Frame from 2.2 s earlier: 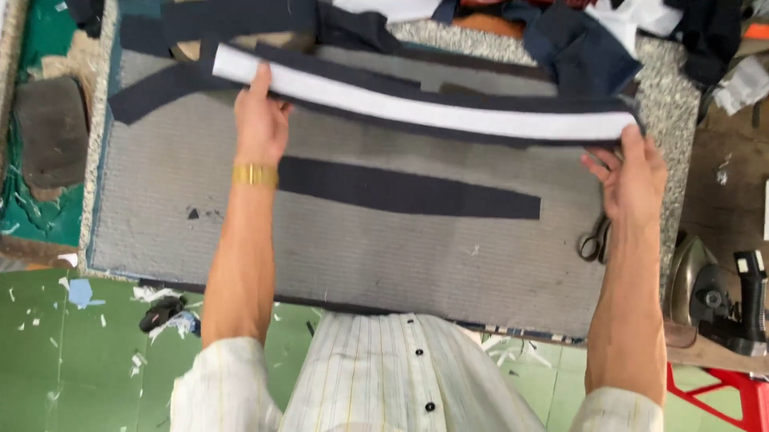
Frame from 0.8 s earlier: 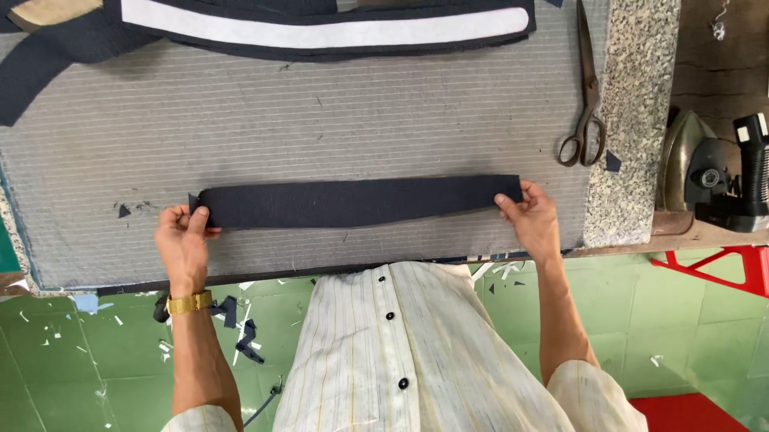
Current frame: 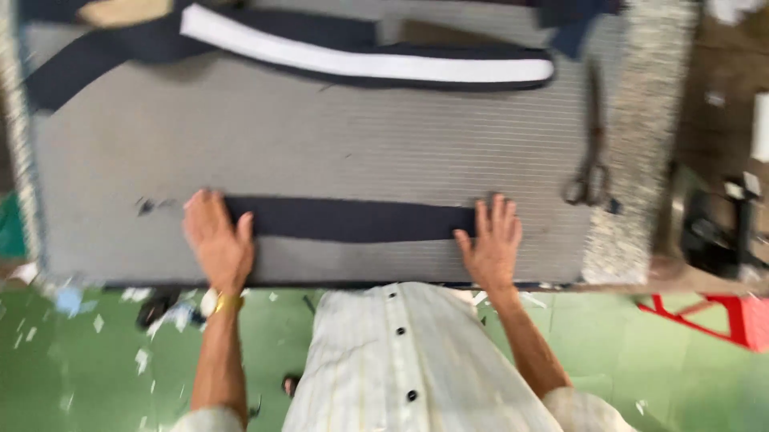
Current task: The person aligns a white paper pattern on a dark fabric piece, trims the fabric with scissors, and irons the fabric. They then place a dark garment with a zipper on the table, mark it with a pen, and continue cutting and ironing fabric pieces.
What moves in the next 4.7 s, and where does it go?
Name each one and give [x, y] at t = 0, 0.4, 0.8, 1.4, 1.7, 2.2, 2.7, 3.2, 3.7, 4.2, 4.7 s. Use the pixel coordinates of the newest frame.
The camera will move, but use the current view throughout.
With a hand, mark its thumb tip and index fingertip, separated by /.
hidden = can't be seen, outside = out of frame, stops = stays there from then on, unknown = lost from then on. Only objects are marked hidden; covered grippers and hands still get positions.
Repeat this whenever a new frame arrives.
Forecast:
steam iron: [711, 228] [711, 228] [711, 228] [714, 222] [717, 232] [665, 278] [420, 234] [224, 197] [330, 236] [537, 240] [425, 226]
left hand: [248, 214]/[215, 194] [293, 205]/[265, 175] [301, 203]/[269, 172] [343, 228]/[319, 209] [326, 255]/[300, 241] [225, 263]/[194, 256] [182, 237]/[155, 228] [165, 243]/[150, 230] [203, 219]/[170, 208] [248, 203]/[221, 192] [234, 203]/[209, 192]
right hand: [456, 232]/[479, 203] [403, 238]/[410, 200] [633, 226]/[661, 207] [729, 211]/[758, 190] [723, 199]/[739, 225] [656, 257]/[679, 239] [375, 252]/[392, 236] [162, 231]/[189, 207] [277, 265]/[293, 248] [508, 234]/[518, 227] [367, 252]/[381, 236]

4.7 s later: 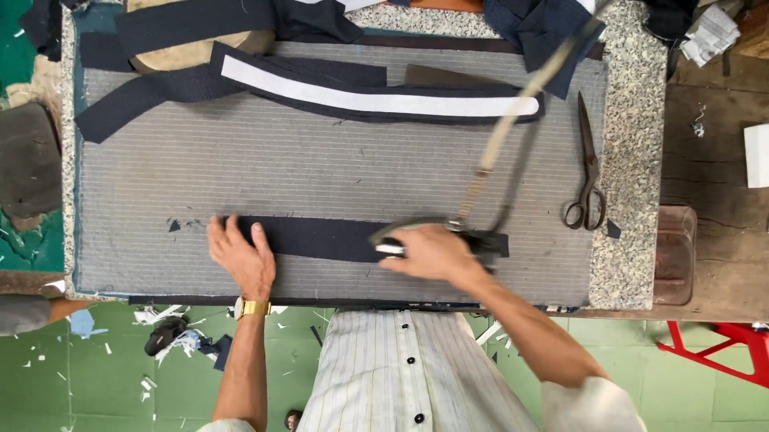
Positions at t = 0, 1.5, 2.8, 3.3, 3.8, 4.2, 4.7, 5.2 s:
dark fabric band with white strip: [375, 103] [364, 86] [331, 146] stops
steam iron: [433, 246] [543, 264] [530, 262] [360, 235] [257, 216] [343, 236] [510, 249] [591, 288]
dark brown pressing block: [452, 77] [452, 77] [376, 177] [186, 216] [160, 220] [210, 212] [316, 226] [489, 239]
left hand: [257, 224]/[235, 214] [362, 100]/[358, 85] [363, 214]/[344, 172] [220, 244]/[167, 239] [198, 243]/[134, 238] [227, 242]/[185, 221] [299, 256]/[290, 209] [459, 261]/[474, 218]
right hand: [378, 267]/[392, 253] [510, 268]/[519, 266] [496, 269]/[503, 262] [309, 259]/[328, 242] [195, 235]/[225, 218] [282, 248]/[305, 242] [484, 227]/[488, 233] [575, 268]/[581, 278]

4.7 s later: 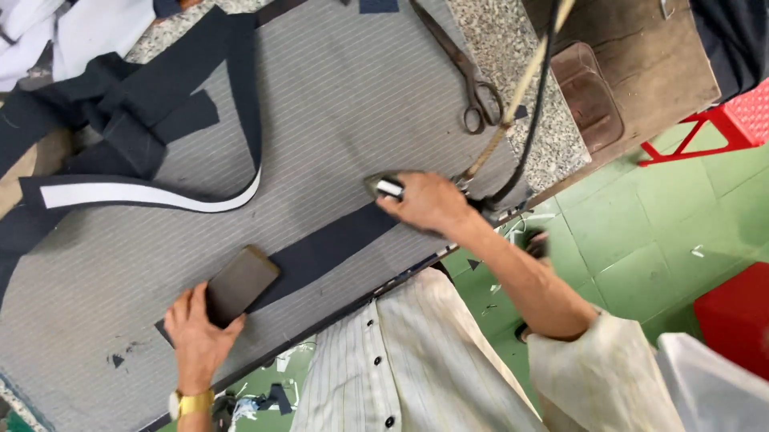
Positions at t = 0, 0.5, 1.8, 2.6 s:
steam iron: [423, 200] [515, 189] [613, 81] [613, 81]
dark brown pressing block: [240, 286] [403, 200] [385, 98] [352, 97]
left hand: [245, 321]/[205, 286] [390, 234]/[379, 188] [378, 136]/[360, 88] [206, 276]/[174, 264]
right hand: [379, 201]/[390, 202] [484, 187]/[500, 189] [529, 118]/[530, 109] [386, 180]/[380, 173]

